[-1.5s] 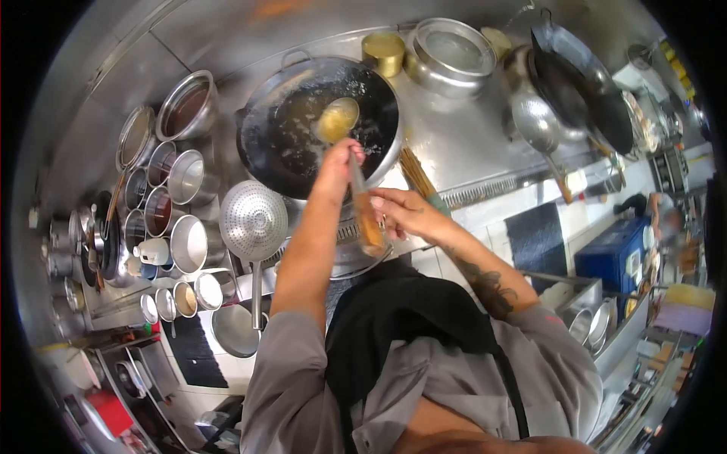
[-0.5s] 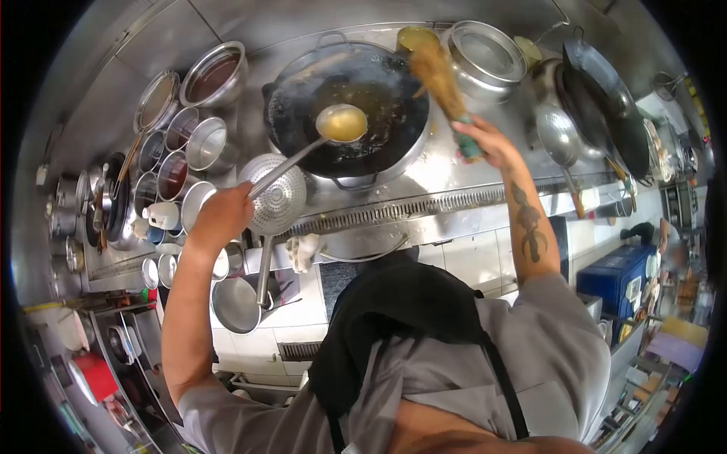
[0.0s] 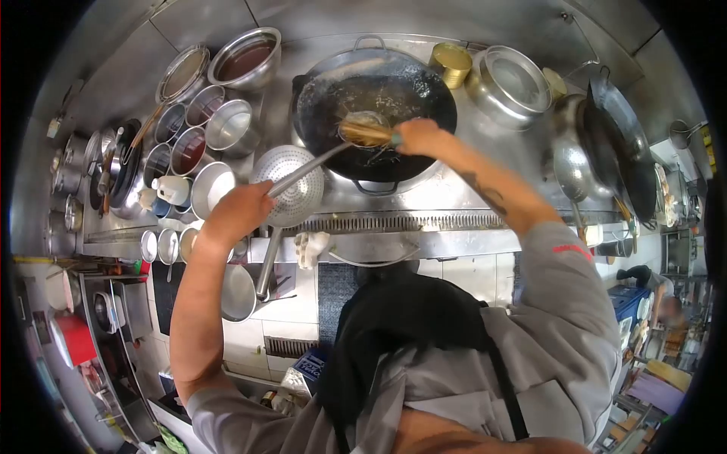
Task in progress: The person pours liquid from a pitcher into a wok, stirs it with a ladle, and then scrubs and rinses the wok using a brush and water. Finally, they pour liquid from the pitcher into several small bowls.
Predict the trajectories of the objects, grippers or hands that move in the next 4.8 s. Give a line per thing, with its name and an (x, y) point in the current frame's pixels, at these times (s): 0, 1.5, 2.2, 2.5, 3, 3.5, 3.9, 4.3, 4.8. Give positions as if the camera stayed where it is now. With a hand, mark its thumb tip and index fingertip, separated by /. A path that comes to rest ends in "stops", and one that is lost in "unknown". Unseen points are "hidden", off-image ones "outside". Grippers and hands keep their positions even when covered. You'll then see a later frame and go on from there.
steel ladle with wooden handle: (312, 165) (314, 165) (313, 156) (319, 160) (319, 163) (320, 161) (333, 168) (334, 167) (336, 158)
bamboo wok brush: (375, 135) (388, 131) (387, 132) (392, 110) (397, 127) (375, 143) (394, 93) (428, 126) (411, 107)
left hand: (273, 201)/(271, 195) (259, 222)/(272, 191) (255, 184)/(269, 166) (262, 189)/(266, 180) (265, 197)/(260, 185) (259, 189)/(254, 185) (275, 217)/(263, 223) (291, 216)/(281, 216) (285, 204)/(274, 196)
right hand: (404, 149)/(402, 138) (408, 141)/(411, 130) (415, 148)/(413, 135) (419, 125)/(420, 123) (423, 139)/(425, 131) (403, 159)/(405, 149) (420, 110)/(418, 100) (456, 125)/(456, 121) (439, 137)/(436, 114)

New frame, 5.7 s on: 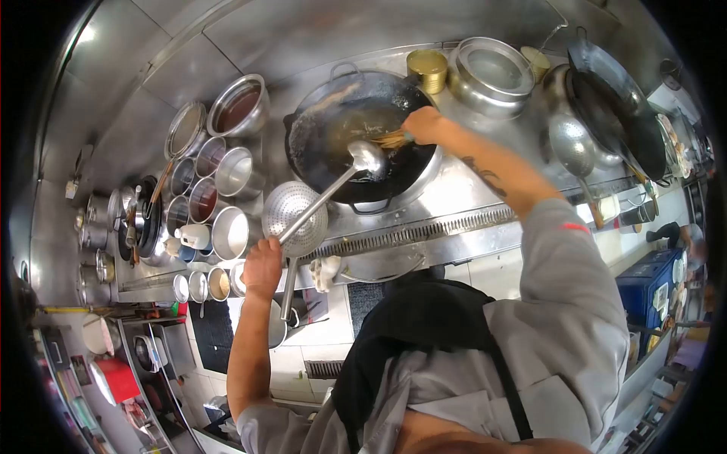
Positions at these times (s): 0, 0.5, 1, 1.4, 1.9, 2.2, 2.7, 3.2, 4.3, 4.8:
steel ladle with wooden handle: (323, 199) (321, 196) (317, 200) (318, 193) (347, 201) (346, 175) (473, 169) (488, 181) (448, 178) (448, 178)
bamboo wok brush: (394, 138) (369, 126) (388, 137) (385, 127) (392, 134) (430, 112) (520, 160) (494, 186) (336, 157) (333, 118)
left hand: (275, 251)/(271, 245) (270, 250)/(270, 239) (273, 257)/(272, 249) (276, 251)/(276, 245) (336, 256)/(333, 260) (348, 251)/(342, 246) (453, 219)/(447, 201) (486, 230)/(482, 222) (381, 207)/(375, 208) (382, 211)/(376, 212)
right hand: (420, 135)/(416, 133) (401, 137)/(389, 122) (409, 139)/(406, 126) (399, 138)/(402, 124) (406, 144)/(414, 136) (448, 135)/(454, 118) (526, 171)/(520, 177) (497, 193)/(495, 201) (360, 161)/(364, 159) (348, 131)/(354, 127)

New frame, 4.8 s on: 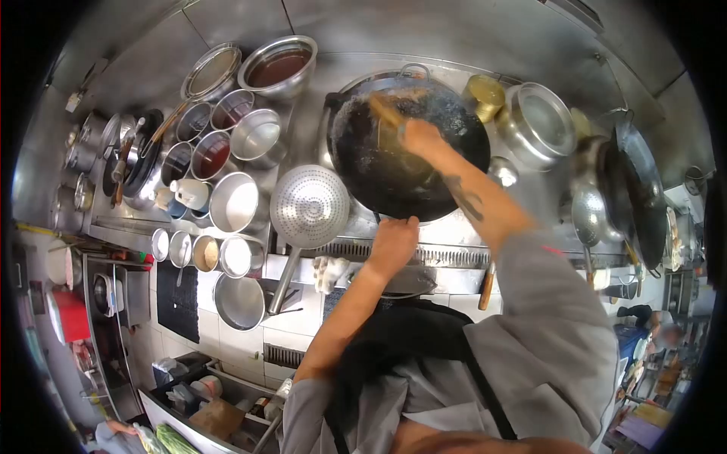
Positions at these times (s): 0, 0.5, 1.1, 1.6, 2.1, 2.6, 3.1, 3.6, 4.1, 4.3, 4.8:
bamboo wok brush: (390, 116) (379, 143) (367, 164) (368, 139) (366, 152) (368, 150) (382, 176) (365, 134) (376, 145) (366, 128) (369, 166)
right hand: (401, 134)/(407, 133) (402, 159)/(407, 158) (390, 185)/(390, 172) (396, 173)/(395, 164) (392, 172)/(392, 167) (395, 165)/(395, 156) (419, 187)/(406, 171) (388, 156)/(388, 143) (399, 163)/(401, 158) (383, 153)/(390, 150) (393, 181)/(395, 171)

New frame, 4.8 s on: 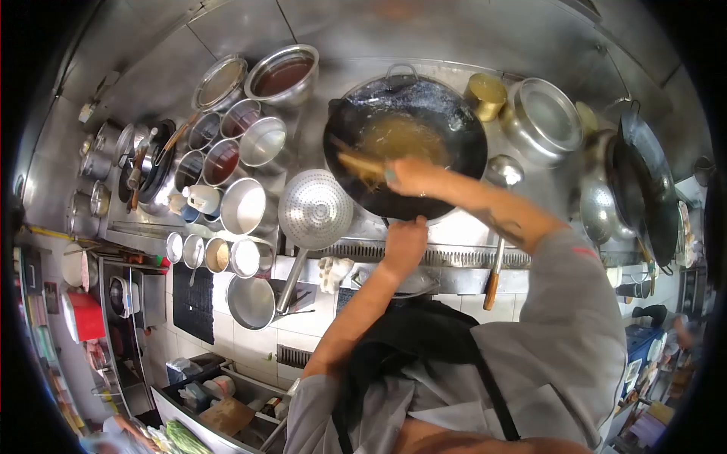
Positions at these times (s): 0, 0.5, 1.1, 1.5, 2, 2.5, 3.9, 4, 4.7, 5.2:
bamboo wok brush: (368, 168) (376, 180) (460, 151) (373, 121) (449, 194) (429, 105) (443, 113) (400, 105) (425, 147) (472, 133)
left hand: (425, 230)/(419, 227) (422, 230)/(415, 228) (418, 228)/(412, 228) (414, 231)/(411, 230) stops
right hand: (391, 182)/(394, 172) (394, 192)/(401, 189) (483, 165)/(484, 160) (383, 138)/(389, 136) (473, 206)/(483, 203) (442, 119)/(446, 112) (458, 128)/(466, 123) (413, 119)/(422, 116) (435, 168)/(439, 160) (486, 147)/(488, 140)

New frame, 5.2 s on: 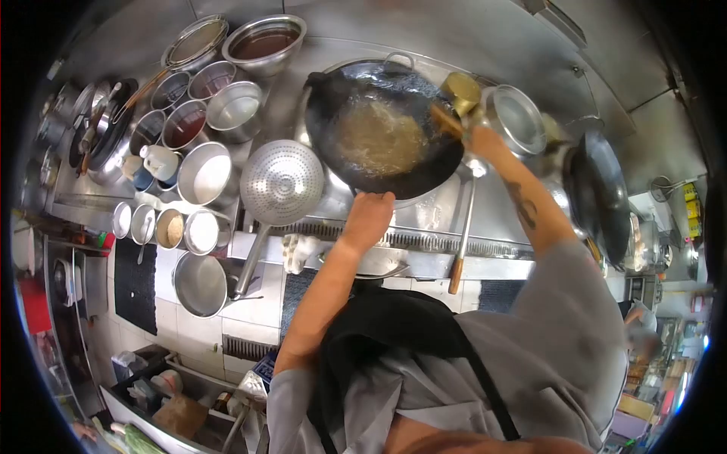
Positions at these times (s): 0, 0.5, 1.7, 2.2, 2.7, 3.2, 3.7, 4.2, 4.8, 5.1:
bamboo wok brush: (451, 124) (367, 154) (374, 169) (422, 123) (378, 87) (341, 128) (420, 125) (382, 86) (398, 116) (405, 99)
right hand: (463, 138)/(465, 132) (383, 174)/(386, 165) (399, 184)/(398, 175) (440, 142)/(443, 135) (380, 111)/(386, 108) (357, 149)/(361, 141) (437, 140)/(444, 134) (394, 104)/(399, 104) (413, 139)/(416, 136) (421, 113)/(421, 109)

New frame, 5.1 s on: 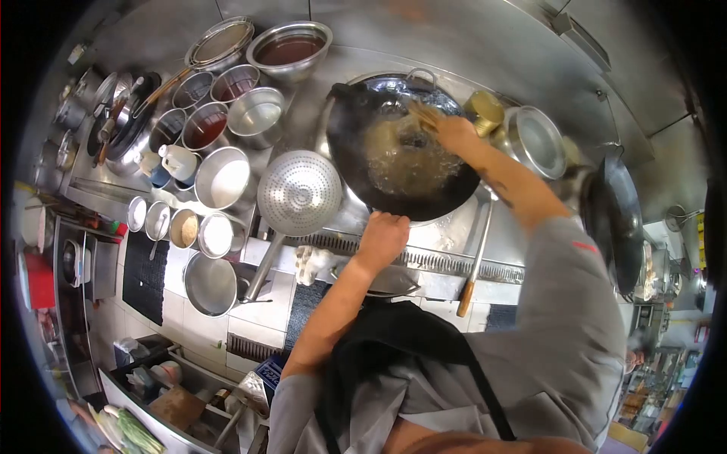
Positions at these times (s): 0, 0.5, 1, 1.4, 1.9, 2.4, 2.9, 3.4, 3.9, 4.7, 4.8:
bamboo wok brush: (428, 118) (379, 110) (437, 132) (453, 125) (374, 164) (441, 149) (414, 109) (421, 137) (456, 145) (438, 145) (439, 159)
crumpled white cloth: (310, 262) (310, 262) (310, 262) (310, 262) (310, 262) (310, 262) (310, 262) (322, 259) (319, 259) (303, 283) (305, 285)
left hand: (409, 231)/(404, 230) (410, 230)/(406, 230) (411, 232)/(407, 230) (409, 231)/(406, 229) (410, 231)/(406, 229) (409, 232)/(405, 230) (407, 230)/(404, 229) (334, 270)/(321, 244) (315, 270)/(302, 245) (299, 273)/(316, 271) (299, 270)/(317, 268)
right hand: (444, 133)/(444, 129) (387, 135)/(393, 135) (448, 161)/(456, 156) (466, 144)/(474, 141) (394, 185)/(397, 175) (457, 164)/(461, 163) (417, 126)/(424, 128) (430, 155)/(438, 154) (468, 162)/(476, 156) (449, 159)/(455, 153) (454, 176)/(459, 170)

